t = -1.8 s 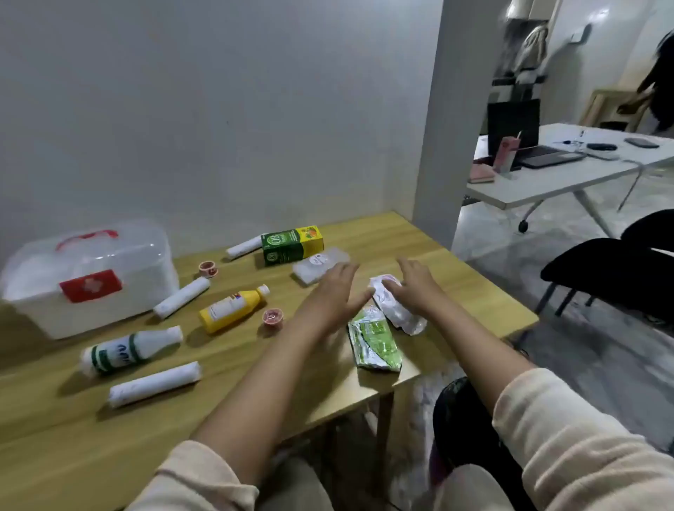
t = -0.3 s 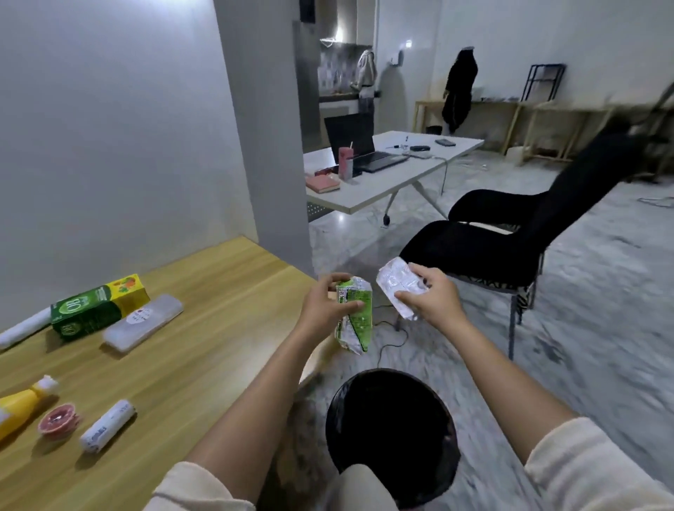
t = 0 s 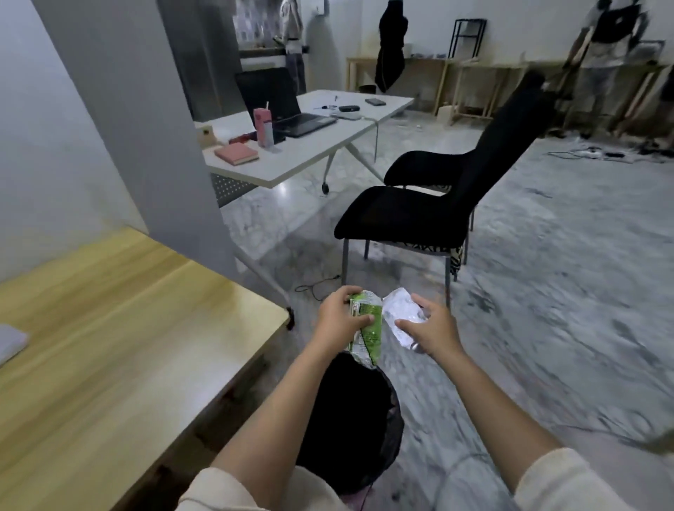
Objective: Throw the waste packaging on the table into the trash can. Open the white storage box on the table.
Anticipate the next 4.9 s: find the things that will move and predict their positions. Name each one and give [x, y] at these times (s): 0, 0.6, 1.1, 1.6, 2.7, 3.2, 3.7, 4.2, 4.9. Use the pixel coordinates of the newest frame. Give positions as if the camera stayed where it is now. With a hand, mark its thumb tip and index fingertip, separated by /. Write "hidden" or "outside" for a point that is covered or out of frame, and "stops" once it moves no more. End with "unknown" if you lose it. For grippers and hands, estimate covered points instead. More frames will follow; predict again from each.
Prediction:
green foil wrapper: [366, 328] [327, 425] [339, 449] [339, 449] hidden hidden hidden hidden hidden
silver-white wrapper: [403, 316] [364, 422] [362, 449] [362, 449] hidden hidden hidden hidden hidden
left hand: [375, 318]/[364, 293] [333, 398]/[324, 382] [336, 382]/[323, 375] [351, 304]/[339, 297] unknown
right hand: [395, 322]/[410, 295] [359, 409]/[368, 389] [362, 398]/[367, 386] [384, 324]/[386, 306] unknown

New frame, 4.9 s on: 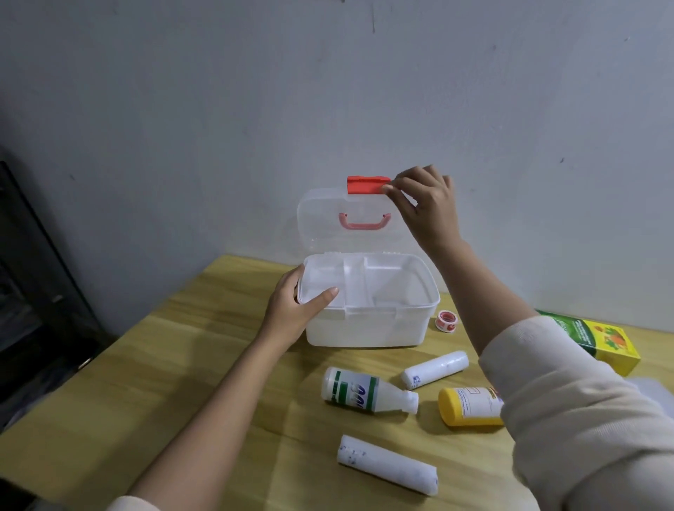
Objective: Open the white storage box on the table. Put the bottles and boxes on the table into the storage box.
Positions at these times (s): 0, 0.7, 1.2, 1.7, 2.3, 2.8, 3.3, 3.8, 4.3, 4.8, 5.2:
white storage box with red handle: [368, 295] [370, 299] [371, 312] [375, 319] [380, 323] [376, 316] stops
green and yellow carton: [592, 340] [592, 340] [592, 340] [592, 340] [532, 307] [405, 293] [395, 304] [399, 306] [389, 310] stops
left hand: [335, 289]/[325, 267] [328, 293]/[308, 265] [351, 319]/[312, 276] [358, 325]/[322, 282] [365, 328]/[333, 290] [360, 320]/[317, 276] [355, 320]/[303, 277] [353, 317]/[303, 276] [353, 319]/[304, 277] [351, 319]/[311, 280] [358, 320]/[311, 284]
right hand: [387, 184]/[390, 192] [427, 218]/[423, 208] [440, 218]/[434, 226] [497, 278]/[499, 265] [515, 323]/[537, 286] [396, 308]/[398, 266] [383, 323]/[386, 286] [388, 321]/[384, 288] [398, 317]/[383, 299] [386, 316]/[375, 292] [493, 314]/[493, 285]

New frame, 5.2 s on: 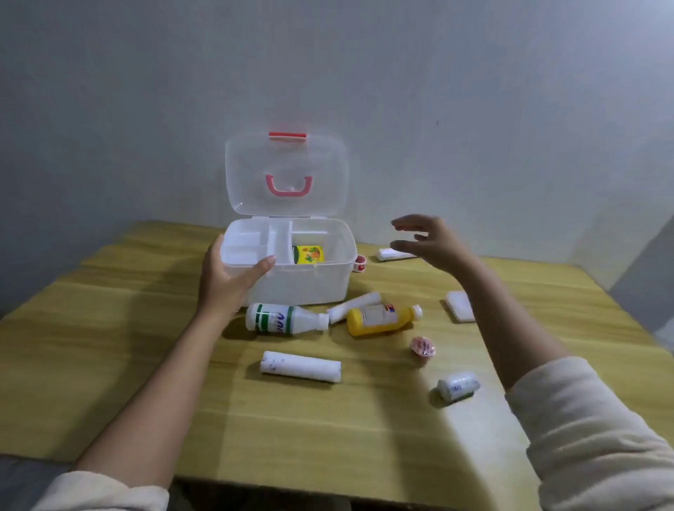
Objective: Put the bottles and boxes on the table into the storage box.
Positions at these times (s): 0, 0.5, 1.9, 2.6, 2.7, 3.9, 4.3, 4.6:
flat translucent plastic case: [460, 306] [480, 309] [313, 246] [304, 250] [304, 248] [310, 251] [310, 251] hidden
yellow bottle with white cap: [381, 317] [381, 317] [381, 317] [381, 317] [381, 317] [383, 310] [355, 235] [318, 246]
left hand: [275, 259]/[232, 233] [268, 256]/[224, 236] [274, 257]/[231, 235] [279, 261]/[247, 236] [278, 262]/[248, 236] [278, 261]/[222, 236] stops
right hand: [386, 247]/[387, 225] [460, 323]/[466, 292] [322, 266]/[311, 238] [299, 261]/[291, 243] [298, 258]/[290, 239] [385, 328]/[382, 298] [353, 251]/[357, 232] [318, 255]/[326, 237]

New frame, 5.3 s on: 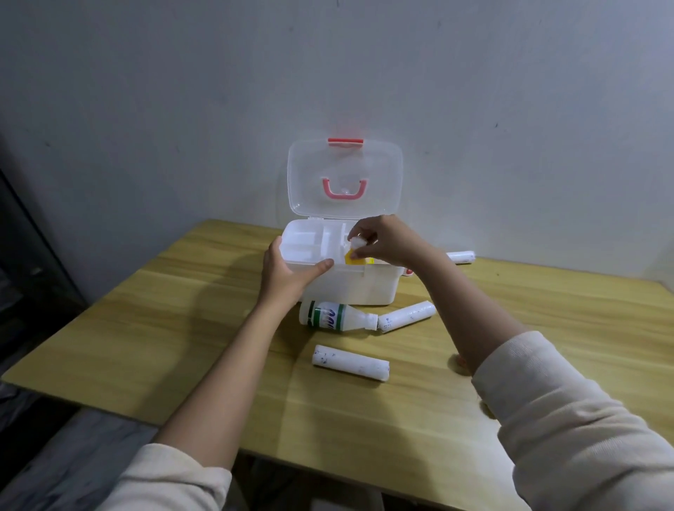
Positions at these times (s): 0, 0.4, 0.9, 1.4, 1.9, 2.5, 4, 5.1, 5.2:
white bottle with green label: [336, 316] [336, 316] [336, 316] [336, 316] [323, 331] [378, 284] [378, 254] stops
white bandage roll: [406, 316] [406, 316] [406, 316] [406, 316] [406, 316] [406, 316] [406, 316] [401, 324] [394, 333]
right hand: [352, 258]/[350, 241] [349, 256]/[350, 239] [372, 286]/[374, 278] [370, 312]/[367, 310] [339, 341]/[343, 331] [399, 295]/[401, 291] [371, 253]/[374, 239] [408, 332]/[399, 307] [401, 332]/[391, 312]

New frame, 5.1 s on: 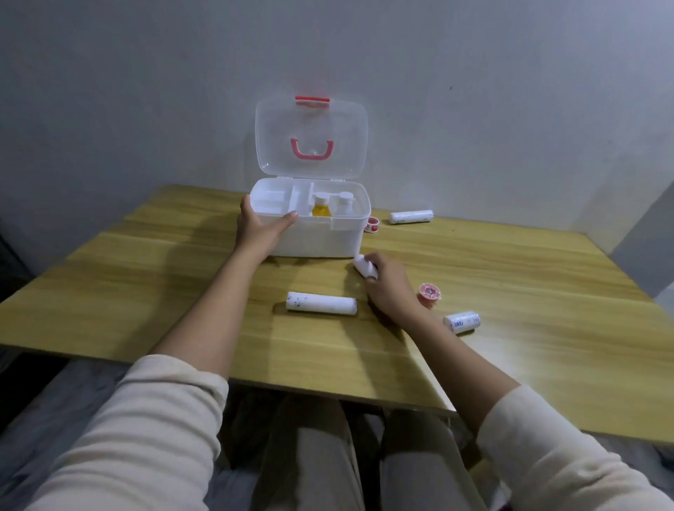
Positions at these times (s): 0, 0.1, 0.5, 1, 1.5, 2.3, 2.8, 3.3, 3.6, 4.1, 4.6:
large white bandage roll: [321, 303] [321, 303] [312, 298] [370, 262] [375, 160] [359, 196] [366, 200] stops
white bandage roll: [365, 268] [360, 275] [309, 285] hidden hidden hidden hidden hidden hidden hidden hidden
white bandage roll: [411, 216] [411, 216] [411, 216] [411, 216] [411, 216] [411, 216] [411, 216] [411, 216] [411, 216] [411, 216] [424, 230]
left hand: [295, 210]/[246, 193] [295, 211]/[245, 194] [294, 211]/[246, 194] [294, 212]/[247, 194] [305, 196]/[269, 190] [300, 212]/[261, 187] [301, 209]/[250, 192] [299, 208]/[248, 192] [299, 199]/[255, 189] [294, 202]/[249, 190] [292, 203]/[248, 188]
right hand: [372, 277]/[364, 257] [366, 276]/[357, 261] [303, 306]/[304, 272] [359, 251]/[355, 238] [371, 157]/[383, 134] [352, 203]/[344, 187] [413, 244]/[408, 238] [462, 290]/[454, 294] [443, 256]/[446, 246] [395, 226]/[399, 208] [397, 227]/[409, 230]

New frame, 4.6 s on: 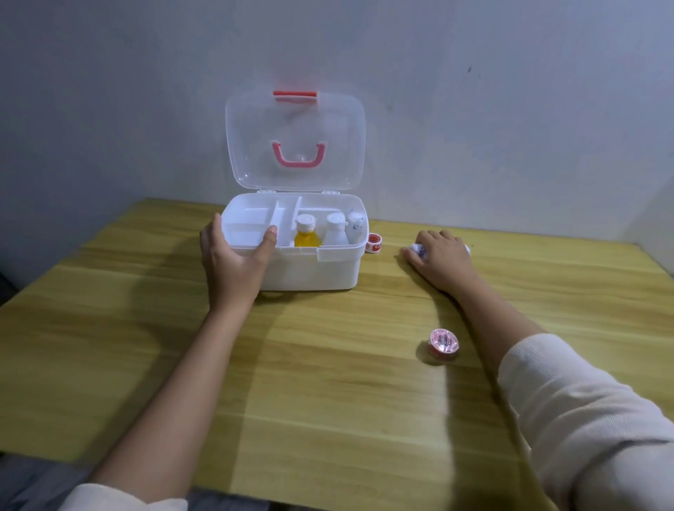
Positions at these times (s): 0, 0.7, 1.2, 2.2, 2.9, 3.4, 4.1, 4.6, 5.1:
white bandage roll: [437, 251] [415, 207] [358, 203] [272, 199] [284, 219] [291, 226] stops
left hand: [270, 229]/[218, 212] [287, 257]/[237, 217] [277, 259]/[246, 220] [272, 263]/[234, 220] [272, 262]/[234, 217] [274, 251]/[237, 219] [275, 251]/[236, 223] [273, 251]/[229, 225] [270, 254]/[230, 226]
right hand: [404, 246]/[419, 248] [413, 130]/[401, 183] [269, 135]/[275, 173] [269, 209]/[279, 196] [279, 234]/[284, 224] [335, 235]/[327, 214] [403, 331]/[406, 302] [391, 285]/[394, 258] [366, 251]/[357, 237]

